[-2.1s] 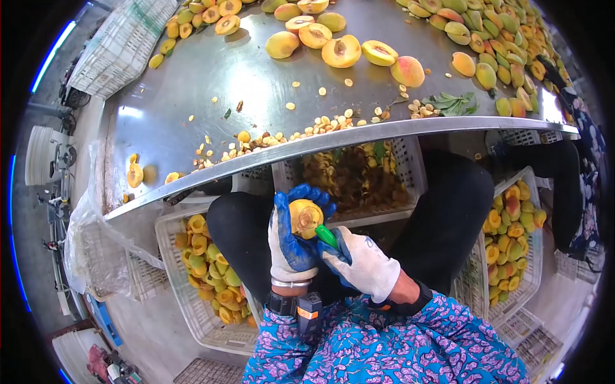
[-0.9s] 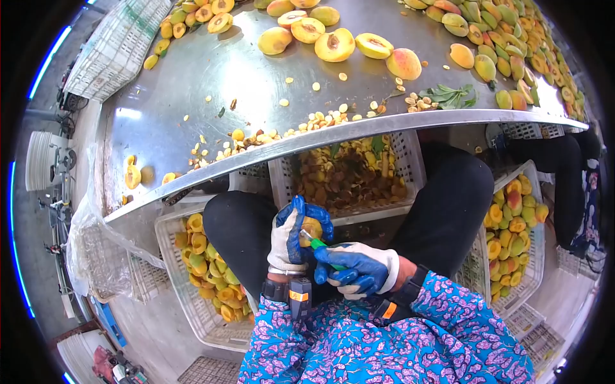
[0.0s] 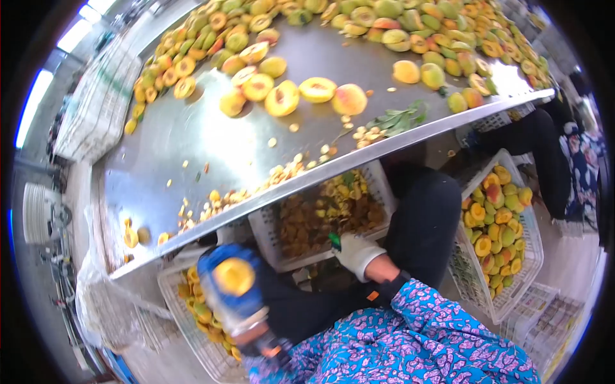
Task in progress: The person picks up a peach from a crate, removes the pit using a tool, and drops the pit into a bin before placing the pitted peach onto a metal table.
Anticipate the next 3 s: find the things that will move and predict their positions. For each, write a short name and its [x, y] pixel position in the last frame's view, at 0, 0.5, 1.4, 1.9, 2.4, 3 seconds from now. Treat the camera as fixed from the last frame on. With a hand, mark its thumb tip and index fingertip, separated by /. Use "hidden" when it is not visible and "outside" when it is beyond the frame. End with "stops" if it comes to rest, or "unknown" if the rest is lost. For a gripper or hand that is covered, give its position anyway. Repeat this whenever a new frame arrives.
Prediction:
green-handled pitting tool: [334, 240] [343, 242] [339, 226] [296, 272] [305, 277] [301, 279]
red-blushed peach half: [349, 100] [349, 100] [265, 234] [281, 260] [294, 263] [293, 270]
left hand: [217, 265]/[228, 253] [253, 171]/[238, 142] [224, 228]/[257, 200] [245, 247]/[276, 234] [274, 244]/[292, 245] [279, 245]/[299, 252]
right hand: [334, 248]/[343, 246] [347, 251]/[353, 251] [335, 250]/[339, 243] [300, 292]/[311, 278] [306, 291]/[309, 283] [307, 287]/[308, 308]

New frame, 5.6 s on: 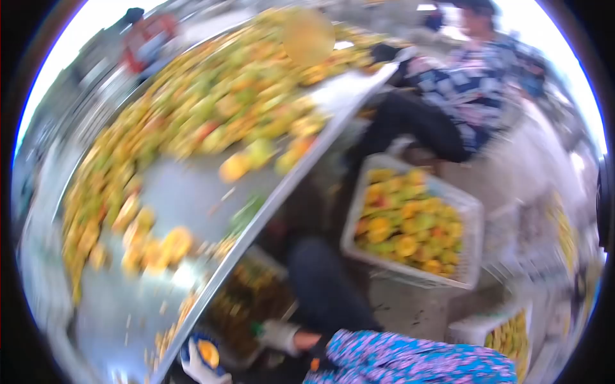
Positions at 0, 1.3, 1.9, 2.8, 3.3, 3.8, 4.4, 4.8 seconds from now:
green-handled pitting tool: [258, 329] hidden [239, 334] [251, 358] [258, 360] [247, 361] [239, 350] [245, 318]
yellow peach half: [177, 244] hidden [243, 348] [246, 351] [251, 354] [248, 354] [245, 341] [232, 335]

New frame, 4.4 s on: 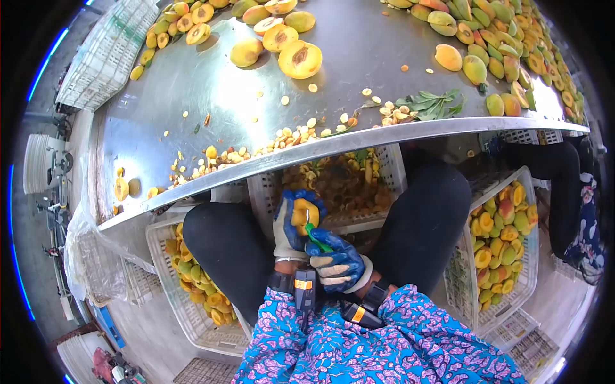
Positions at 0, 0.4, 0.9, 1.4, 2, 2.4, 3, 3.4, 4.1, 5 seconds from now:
green-handled pitting tool: [310, 230] [346, 199] [307, 237] [334, 208] [336, 215] [325, 222] [333, 218] [339, 215] [303, 248] [303, 255]
yellow peach half: [305, 216] [298, 200] [302, 218] [295, 207] [140, 292] hidden hidden hidden hidden hidden
large yellow peach half: [300, 60] [300, 60] [300, 60] [300, 60] [300, 60] [300, 60] [335, 71] [318, 89] [285, 232] [296, 241]
left hand: [286, 196]/[301, 196] [275, 180]/[297, 178] [287, 189]/[307, 194] [287, 186]/[293, 181] [144, 280]/[135, 269] [292, 66]/[269, 43] [344, 68]/[334, 46] [325, 85]/[320, 72] [250, 214]/[280, 205] [287, 220]/[299, 222]
right hand: [323, 234]/[313, 255] [340, 210]/[328, 221] [308, 247]/[309, 261] [339, 215]/[324, 236] [330, 221]/[324, 234] [323, 233]/[326, 227] [326, 229]/[331, 222] [330, 227]/[335, 222] [299, 267]/[313, 256] [300, 267]/[300, 276]

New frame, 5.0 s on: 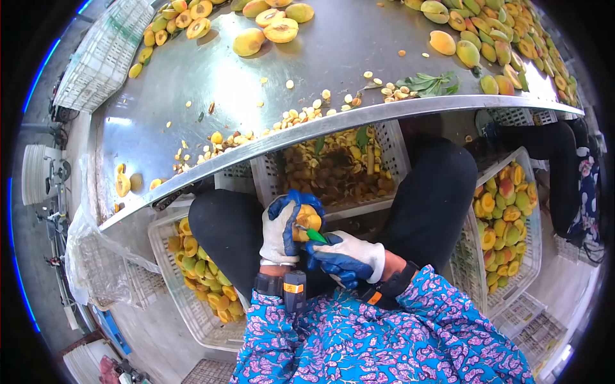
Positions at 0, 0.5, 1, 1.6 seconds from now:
green-handled pitting tool: [314, 235] [312, 238] [317, 238] [325, 220]
large yellow peach half: [306, 223] [306, 228] [310, 230] [313, 212]
left hand: [297, 200]/[308, 202] [295, 203]/[310, 204] [310, 202]/[320, 205] [304, 193]/[316, 184]
right hand: [311, 248]/[312, 258] [318, 243]/[314, 269] [322, 242]/[319, 268] [335, 223]/[331, 236]

